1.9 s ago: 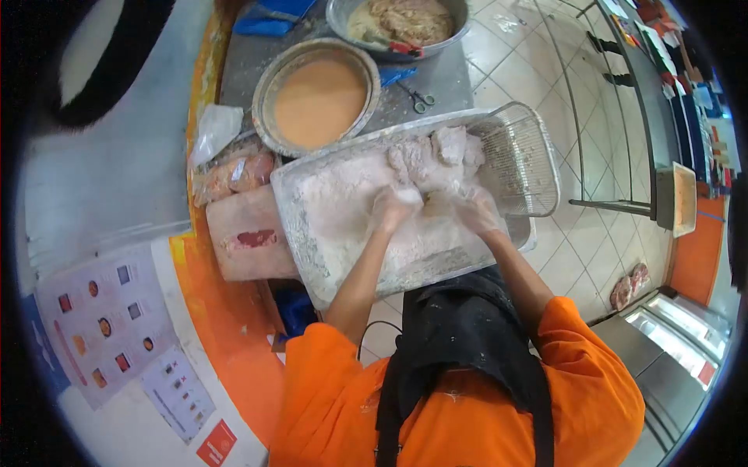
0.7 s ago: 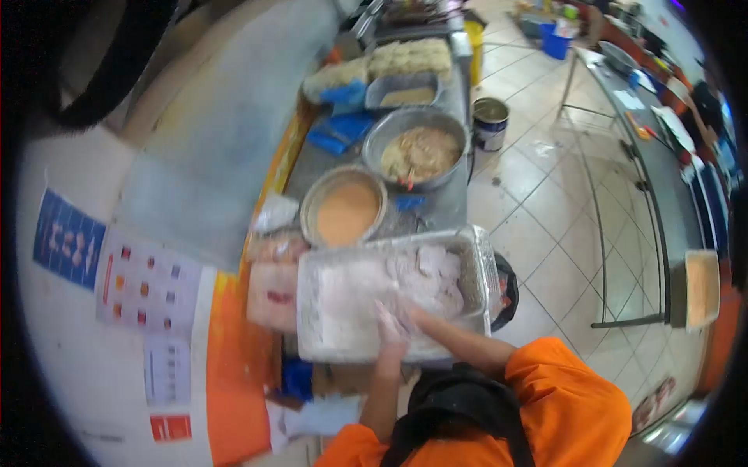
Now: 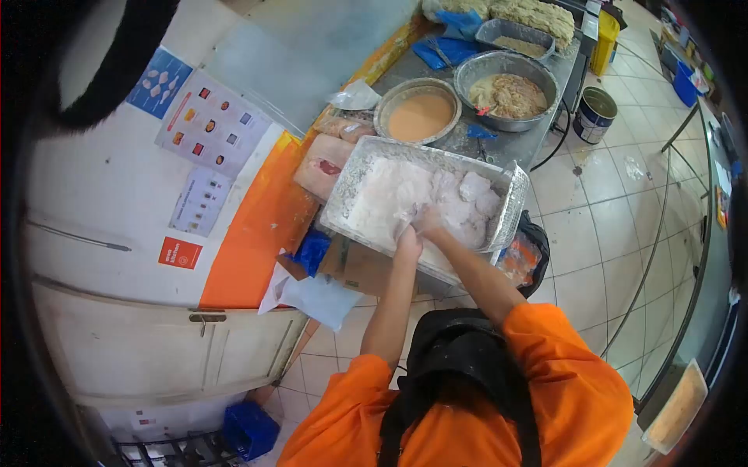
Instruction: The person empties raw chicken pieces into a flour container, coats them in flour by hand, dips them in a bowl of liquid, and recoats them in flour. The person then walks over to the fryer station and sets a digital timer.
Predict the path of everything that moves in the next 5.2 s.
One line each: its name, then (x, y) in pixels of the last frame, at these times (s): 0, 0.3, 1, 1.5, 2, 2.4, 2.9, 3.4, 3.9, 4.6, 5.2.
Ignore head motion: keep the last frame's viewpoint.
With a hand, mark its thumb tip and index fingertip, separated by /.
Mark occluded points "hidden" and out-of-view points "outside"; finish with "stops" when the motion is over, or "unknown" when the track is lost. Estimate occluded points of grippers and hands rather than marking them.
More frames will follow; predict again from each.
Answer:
left hand: (411, 213)/(418, 208) (387, 225)/(396, 218) (331, 276)/(344, 263) (405, 407)/(408, 410) (594, 249)/(583, 240) (601, 211)/(597, 212) (619, 118)/(616, 114) (581, 104)/(577, 107) (614, 122)/(614, 129) (628, 95)/(628, 103) (645, 82)/(645, 87)
right hand: (413, 221)/(417, 210) (434, 202)/(433, 200) (427, 138)/(436, 134) (551, 209)/(554, 210) (574, 210)/(560, 218) (558, 204)/(555, 189) (577, 141)/(569, 139) (662, 85)/(658, 86) (623, 18)/(621, 18) outside (605, 3)/(604, 4)

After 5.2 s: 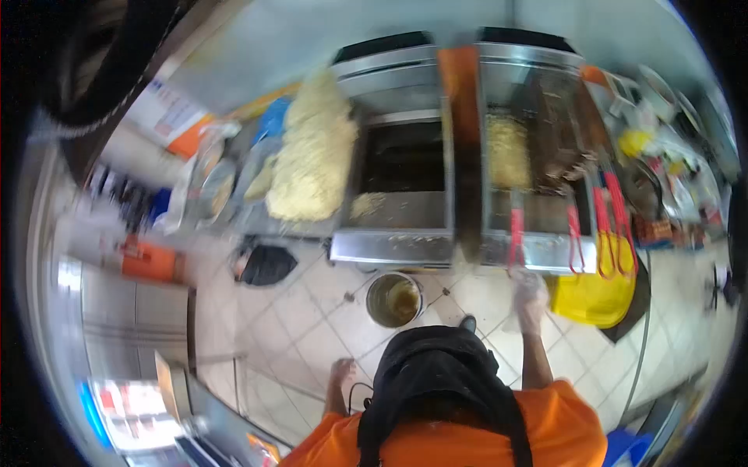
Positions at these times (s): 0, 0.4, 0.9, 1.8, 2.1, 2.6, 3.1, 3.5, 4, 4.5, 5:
white digital timer: outside outside outside outside (266, 451) (415, 341) (536, 352) (540, 356) (566, 358) (562, 354) (539, 338)
left hand: (351, 360)/(352, 360) (361, 388)/(360, 389) outside/(398, 466) outside (272, 455)/(264, 444) (427, 357)/(416, 323) (530, 364)/(538, 325) (534, 366)/(541, 332) (558, 369)/(568, 333) (546, 368)/(559, 326) (523, 355)/(536, 314)
right hand: (519, 280)/(519, 278) (451, 279)/(443, 276) (376, 314)/(380, 317) (307, 373)/(311, 374) (379, 335)/(383, 334) (525, 350)/(521, 352) (560, 371)/(557, 358) (543, 370)/(545, 353) (572, 380)/(575, 365) (565, 377)/(570, 363) (552, 354)/(552, 339)

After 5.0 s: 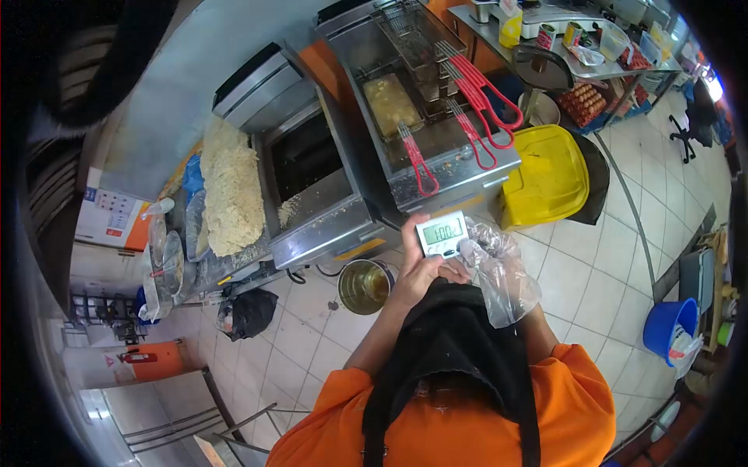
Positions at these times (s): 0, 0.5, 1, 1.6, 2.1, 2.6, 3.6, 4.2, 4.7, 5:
white digital timer: (443, 236) (384, 216) (372, 209) (373, 211) stops
left hand: (439, 262)/(426, 214) (383, 242)/(368, 199) (369, 236)/(358, 190) (370, 237)/(359, 191) (371, 238)/(362, 192) (370, 239)/(361, 193) (369, 240)/(360, 194) (369, 236)/(361, 196) (369, 226)/(359, 196) (371, 229)/(359, 197)
right hand: (466, 246)/(460, 231) (405, 223)/(400, 206) (391, 219)/(389, 209) (393, 223)/(391, 212) (395, 222)/(392, 214) (390, 222)/(386, 213) (388, 224)/(383, 214) (385, 223)/(382, 213) (384, 226)/(382, 214) (388, 229)/(387, 216)

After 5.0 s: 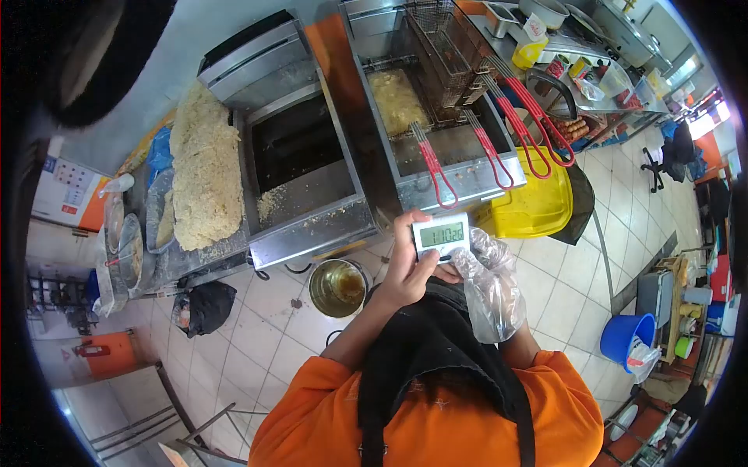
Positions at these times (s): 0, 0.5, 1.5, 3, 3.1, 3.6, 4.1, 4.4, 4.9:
white digital timer: (442, 238) (447, 237) (448, 241) (415, 200) stops
left hand: (434, 251)/(424, 213) (438, 259)/(431, 213) (441, 258)/(433, 217) (422, 210)/(403, 182) (423, 210)/(402, 180) (412, 217)/(393, 185) (411, 223)/(381, 186) (408, 222)/(345, 191) unknown
right hand: (460, 254)/(455, 238) (467, 253)/(458, 240) (469, 256)/(460, 241) (492, 316)/(494, 319) (496, 333)/(497, 337) (496, 328)/(494, 331) (500, 326)/(498, 328) (508, 332)/(510, 330) (526, 316)/(525, 316)

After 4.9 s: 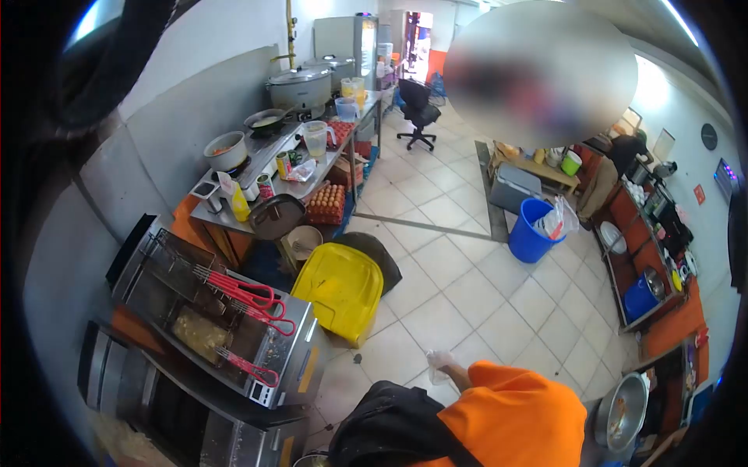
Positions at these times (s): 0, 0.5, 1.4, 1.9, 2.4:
right hand: (429, 356)/(431, 356) (435, 358)/(441, 356) outside unknown

